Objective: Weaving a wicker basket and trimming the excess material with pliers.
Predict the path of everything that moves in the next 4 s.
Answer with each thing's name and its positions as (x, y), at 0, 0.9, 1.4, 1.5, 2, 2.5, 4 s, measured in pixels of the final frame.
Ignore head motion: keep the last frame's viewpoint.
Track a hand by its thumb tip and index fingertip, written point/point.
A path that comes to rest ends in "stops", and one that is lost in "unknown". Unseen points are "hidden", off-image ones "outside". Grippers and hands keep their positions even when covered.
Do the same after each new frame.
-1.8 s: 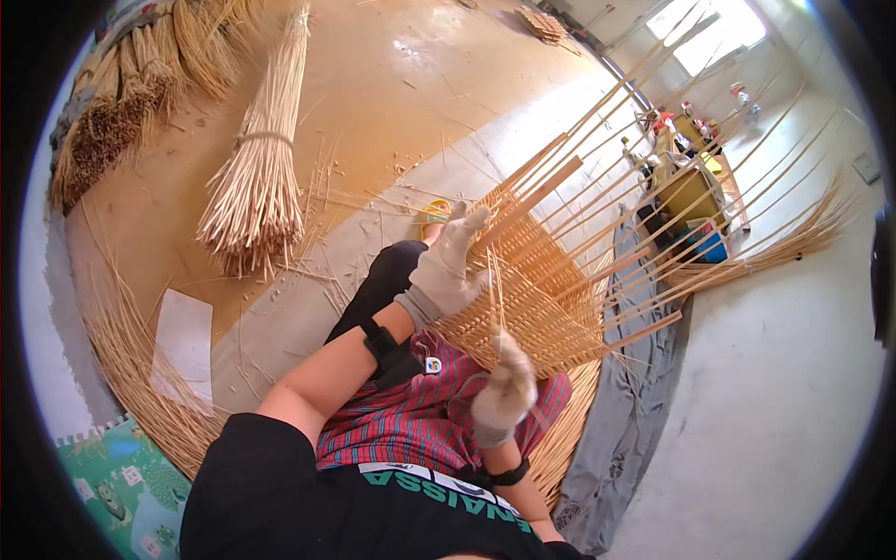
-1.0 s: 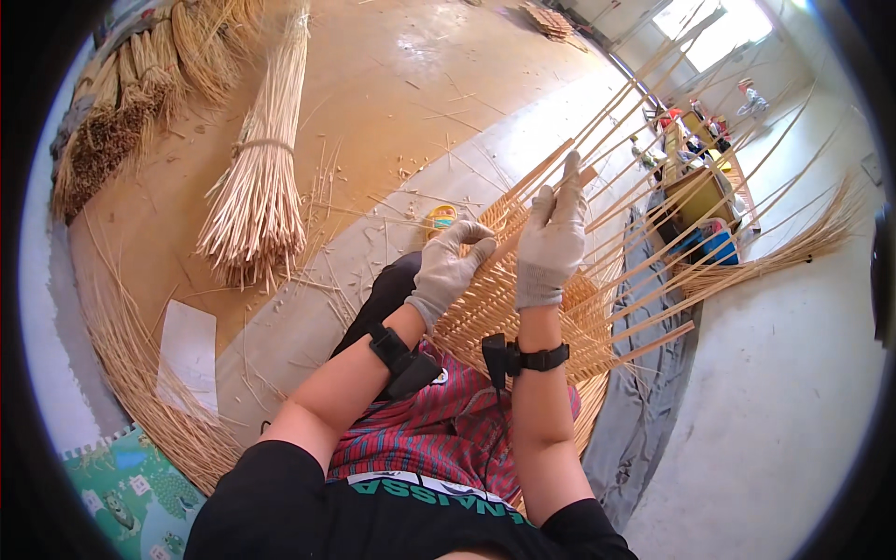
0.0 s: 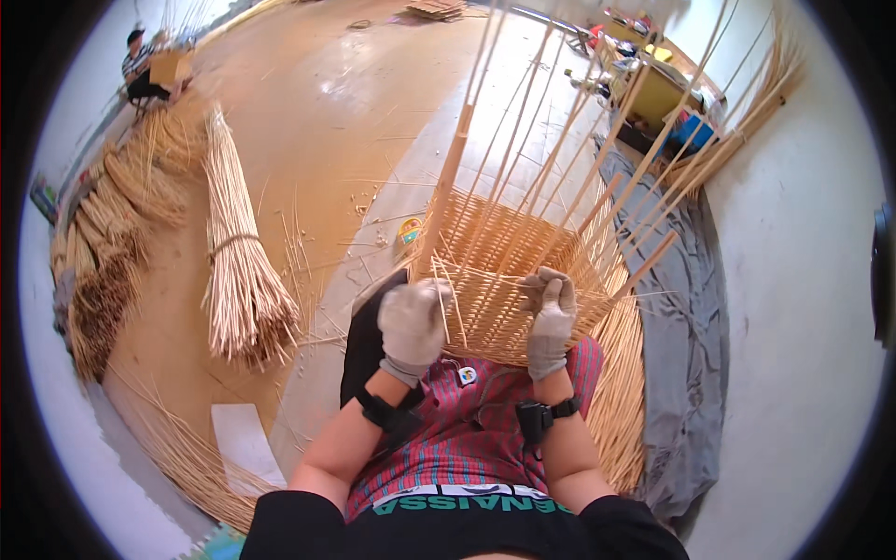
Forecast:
woven wicker basket: (501, 280) (493, 278) (515, 283) (514, 284) (513, 283) (523, 288) (507, 289)
thin wicker strand: (504, 277) (535, 280) hidden hidden hidden hidden hidden
thin wicker strand: hidden (304, 323) (326, 342) (364, 294) (447, 391) (488, 277) hidden
left hand: (441, 291)/(438, 276) (513, 305)/(534, 272) (432, 291)/(417, 278) (434, 293)/(419, 280) (428, 266)/(418, 255) (432, 268)/(430, 250) (455, 277)/(474, 245)
right hand: (561, 281)/(545, 273) (565, 260)/(569, 240) (389, 343)/(379, 319) (360, 323)/(348, 295) (424, 359)/(417, 338) (502, 276)/(495, 267) (497, 489)/(501, 488)

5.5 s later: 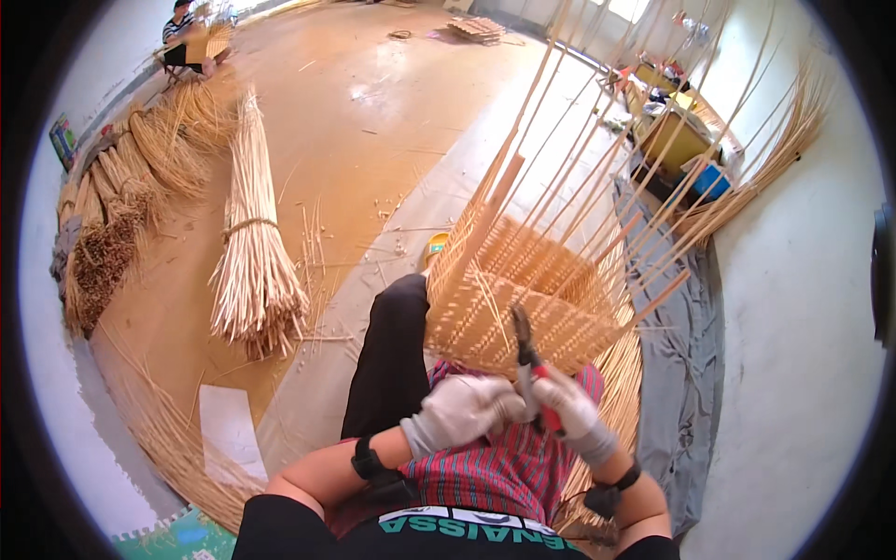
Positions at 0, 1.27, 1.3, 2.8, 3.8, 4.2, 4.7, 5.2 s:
woven wicker basket: (515, 301) (504, 286) (504, 286) (544, 305) (541, 302) (534, 301) stops
red-handled cutting pliers: (533, 367) (515, 266) (515, 266) (584, 301) (621, 312) (603, 308) (659, 326) (640, 318)
left hand: (514, 400)/(516, 399) (493, 332)/(508, 315) (492, 332)/(507, 314) (539, 298)/(534, 292) (574, 314)/(564, 312) (563, 314)/(558, 312) (591, 319)/(588, 311) (584, 318)/(583, 311)
right hand: (545, 377)/(520, 362) (530, 274)/(543, 264) (531, 274)/(543, 265) (611, 301)/(608, 285) (644, 306)/(640, 292) (631, 302)/(631, 292) (679, 313)/(668, 301) (656, 315)/(654, 304)

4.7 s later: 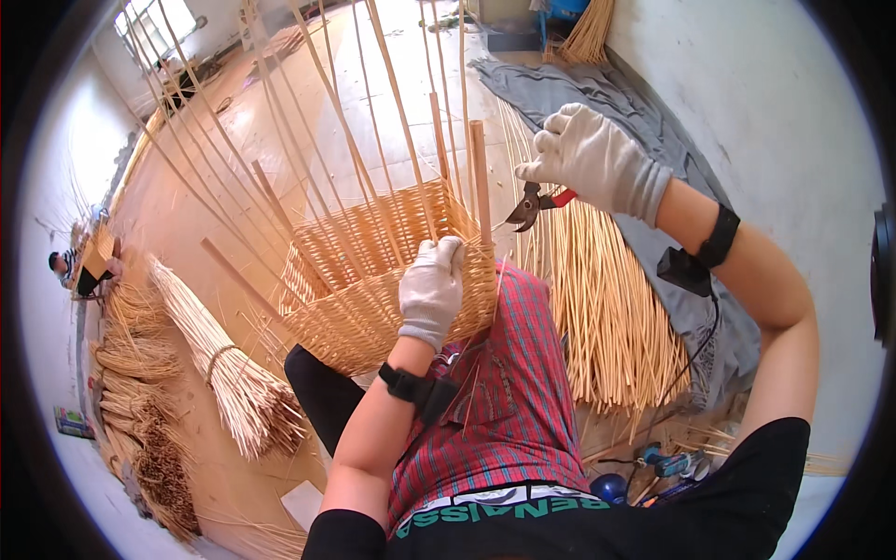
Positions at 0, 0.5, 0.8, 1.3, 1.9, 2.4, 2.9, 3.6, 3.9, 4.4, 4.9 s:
woven wicker basket: (385, 277) (389, 272) (373, 283) (413, 319) (396, 297) (384, 300) (371, 306) (388, 289) (387, 292) (374, 288) (376, 286)
red-handled cutting pliers: (539, 204) (515, 210) (579, 176) (573, 248) (490, 347) (372, 263) (414, 248) (435, 237) (433, 241) (470, 225) (464, 224)
left hand: (461, 251)/(456, 243) (461, 251)/(457, 243) (432, 274)/(432, 253) (459, 429)/(427, 401) (324, 299)/(320, 283) (336, 298)/(315, 286) (336, 304)/(303, 288) (403, 277)/(394, 282) (400, 279)/(393, 282) (425, 275)/(425, 267) (416, 278)/(418, 260)
right hand: (553, 172)/(530, 170) (534, 192)/(521, 183) (572, 202)/(573, 199) (541, 269)/(542, 261) (473, 361)/(473, 321) (396, 240)/(372, 219) (434, 229)/(412, 214) (449, 194)/(446, 188) (451, 202)/(446, 194) (487, 185)/(462, 182) (477, 190)/(467, 184)

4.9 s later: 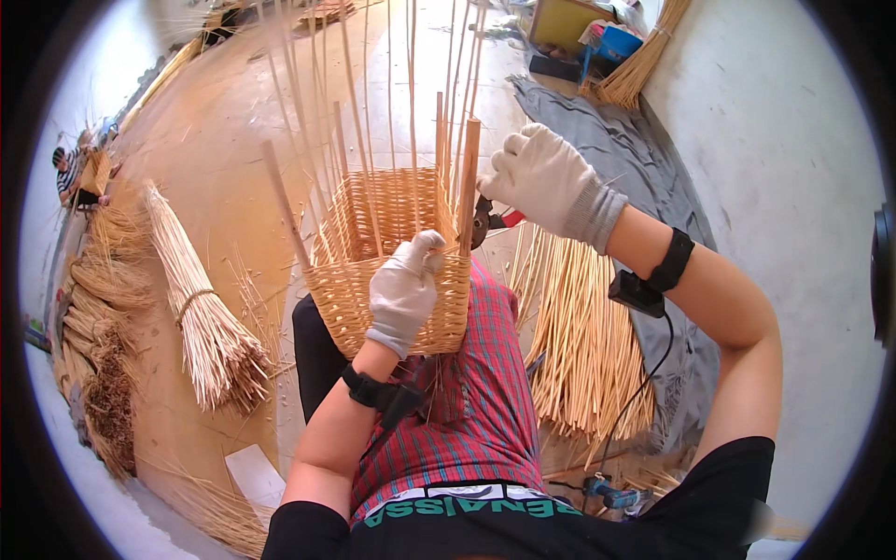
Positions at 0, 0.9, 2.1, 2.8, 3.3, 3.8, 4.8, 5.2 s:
woven wicker basket: (388, 259) (403, 319) (367, 291) (379, 281) (383, 277) (387, 272) (396, 271) (387, 274)
red-handled cutting pliers: (493, 220) (575, 237) (349, 247) (396, 239) (381, 238) (423, 235) (466, 233) (505, 226)
left hand: (429, 261)/(436, 243) (354, 404)/(336, 360) (315, 266)/(307, 255) (317, 268)/(310, 251) (356, 267)/(353, 262) (385, 262)/(380, 260) (387, 276)/(382, 252) (446, 261)/(441, 258)
right hand: (512, 192)/(505, 184) (545, 242)/(542, 257) (371, 220)/(361, 206) (424, 210)/(412, 199) (403, 203)/(399, 195) (443, 199)/(440, 191) (501, 217)/(494, 192) (530, 199)/(530, 186)

